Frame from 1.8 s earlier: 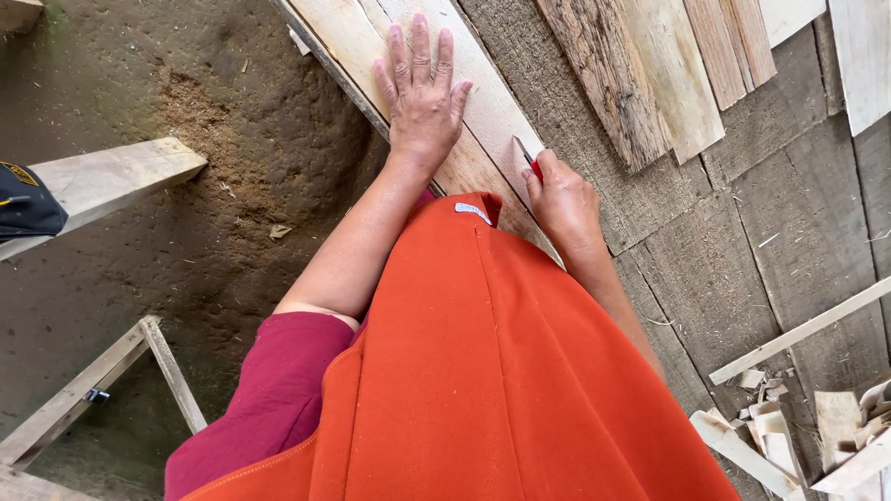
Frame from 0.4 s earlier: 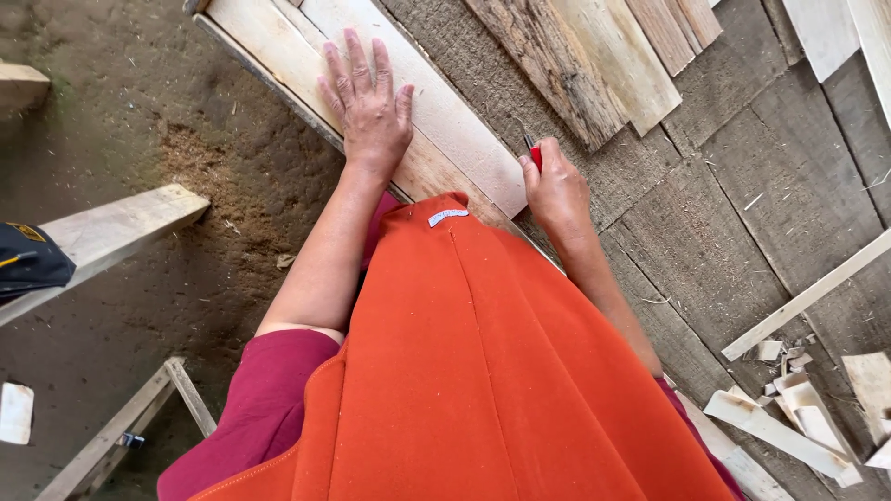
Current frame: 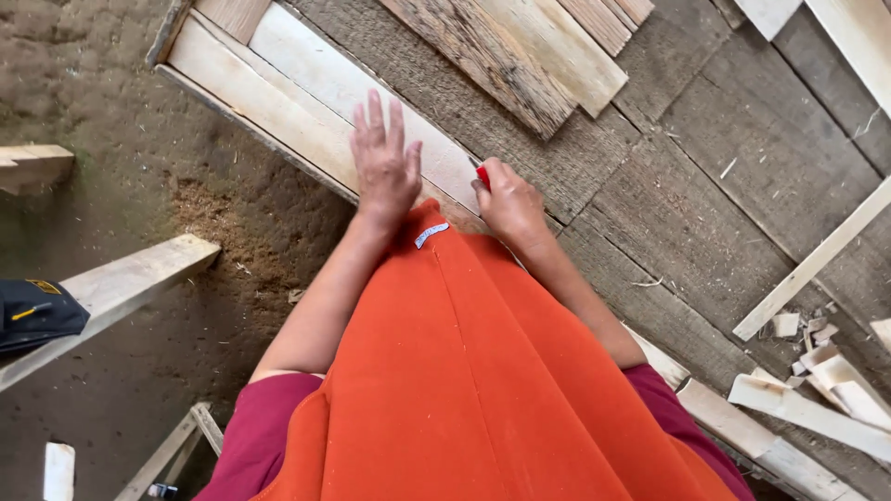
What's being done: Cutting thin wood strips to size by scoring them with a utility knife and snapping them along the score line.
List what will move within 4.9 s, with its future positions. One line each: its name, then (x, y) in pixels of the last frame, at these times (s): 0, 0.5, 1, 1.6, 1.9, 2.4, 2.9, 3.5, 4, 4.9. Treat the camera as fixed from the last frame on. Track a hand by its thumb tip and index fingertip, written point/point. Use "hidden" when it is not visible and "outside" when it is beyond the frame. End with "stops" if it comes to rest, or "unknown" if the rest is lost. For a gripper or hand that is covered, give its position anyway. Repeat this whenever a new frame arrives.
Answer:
red utility knife: (482, 174) (547, 231) (599, 343) (762, 399) (826, 399) (835, 385) (849, 402) (843, 400) (844, 400) (800, 354)
wide wood strip with brown stain: hidden hidden (855, 397) (855, 397) (855, 397) (840, 392) (864, 410) (867, 387) (862, 368) (664, 274)
wide tan wood strip: hidden hidden hidden hidden hidden hidden (734, 329) (768, 340) (797, 349) (797, 349)
narrow pale wood strip: hidden hidden hidden hidden hidden (853, 406) (838, 446) (825, 437) stops
left hand: (417, 144)/(395, 100) (513, 224)/(521, 191) (586, 347)/(603, 336) (736, 392)/(753, 385) (764, 395)/(787, 387) (796, 363)/(837, 353) (834, 352)/(844, 352) (829, 342)/(854, 339) (845, 347)/(853, 344) (763, 324)/(771, 290)
right hand: (476, 184)/(485, 178) (537, 238)/(546, 231) (592, 341)/(600, 340) (757, 400)/(767, 398) (819, 396)/(853, 395) (824, 396)/(862, 380) (843, 410)/(843, 407) (845, 406)/(838, 403) (844, 404)/(842, 393) (817, 332)/(811, 339)

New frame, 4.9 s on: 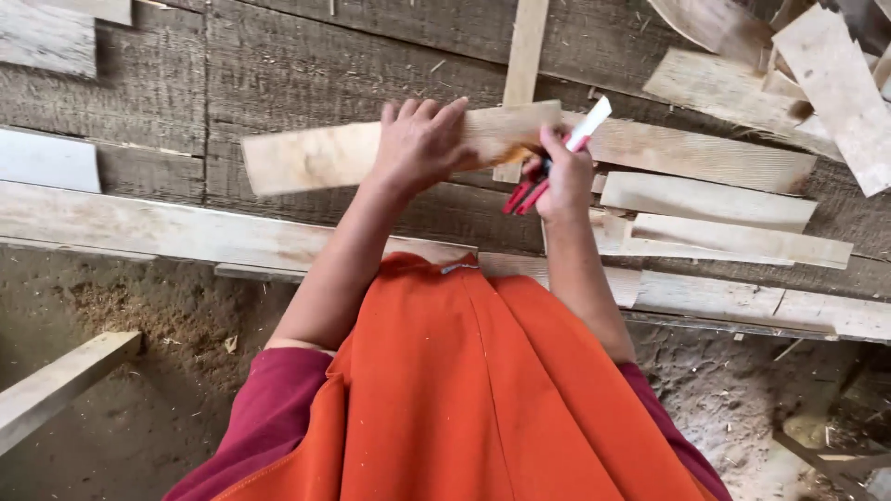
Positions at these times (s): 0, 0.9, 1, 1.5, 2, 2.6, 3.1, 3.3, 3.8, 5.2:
red utility knife: (554, 160) (378, 158) (378, 161) (379, 161) (378, 160) (393, 95) (349, 76) (343, 72) (360, 108) (363, 116)
long narrow wooden straightedge: (525, 63) (329, 71) (331, 73) (343, 93) stops
wide wood strip with brown stain: (397, 147) (290, 116) (291, 119) (292, 124) stops
left hand: (467, 146)/(461, 102) (326, 102)/(303, 50) (339, 105)/(313, 55) (350, 122)/(317, 61) (352, 120)/(320, 61) (354, 122)/(323, 62) (360, 134)/(325, 58) (358, 130)/(325, 58) stops
right hand: (553, 123)/(558, 136) (366, 169)/(376, 113) (366, 171)/(376, 117) (364, 168)/(379, 124) (362, 169)/(380, 125) (384, 100)/(393, 92) (352, 89)/(363, 85) (345, 85)/(359, 83) (360, 121)/(375, 119) (364, 128)/(379, 128)

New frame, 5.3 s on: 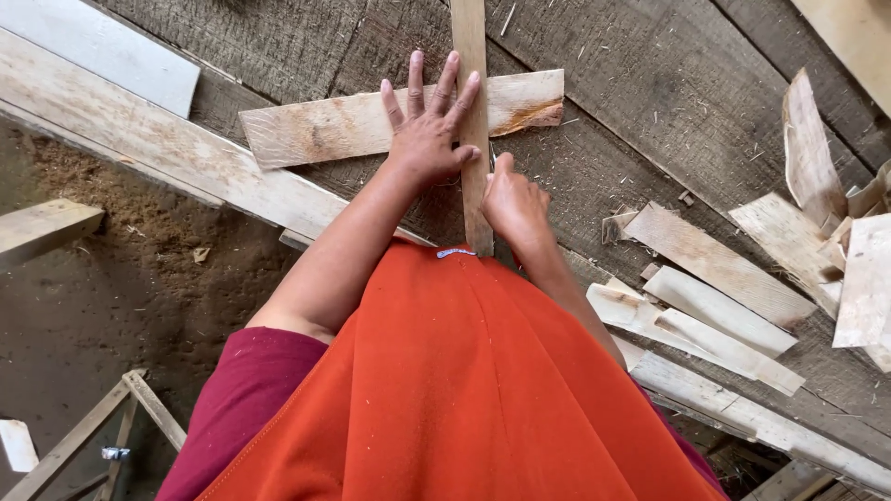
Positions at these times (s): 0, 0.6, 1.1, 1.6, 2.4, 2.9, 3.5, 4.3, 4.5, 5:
red utility knife: (494, 164) (491, 96) (490, 134) (501, 119) (492, 133) (525, 154) (572, 140) (563, 159) (504, 104) hidden
wide wood strip with brown stain: (402, 118) (401, 119) (401, 119) (400, 116) (402, 122) (400, 117) (400, 123) (359, 125) (355, 122) (351, 125)
right hand: (491, 174)/(502, 177) (488, 110)/(498, 110) (485, 149)/(497, 148) (498, 141)/(510, 139) (489, 151)/(498, 150) (517, 168)/(527, 167) (557, 105)/(558, 110) (571, 117)/(572, 128) (497, 110)/(505, 113) (486, 144)/(495, 149)

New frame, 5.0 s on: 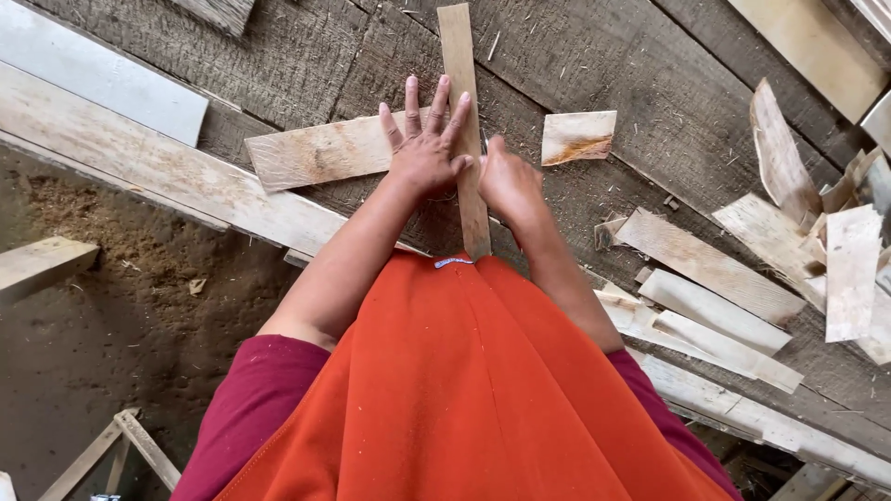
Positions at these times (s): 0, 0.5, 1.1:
right hand: (483, 158)/(492, 164) (483, 143)/(493, 145) (463, 212)/(486, 164)

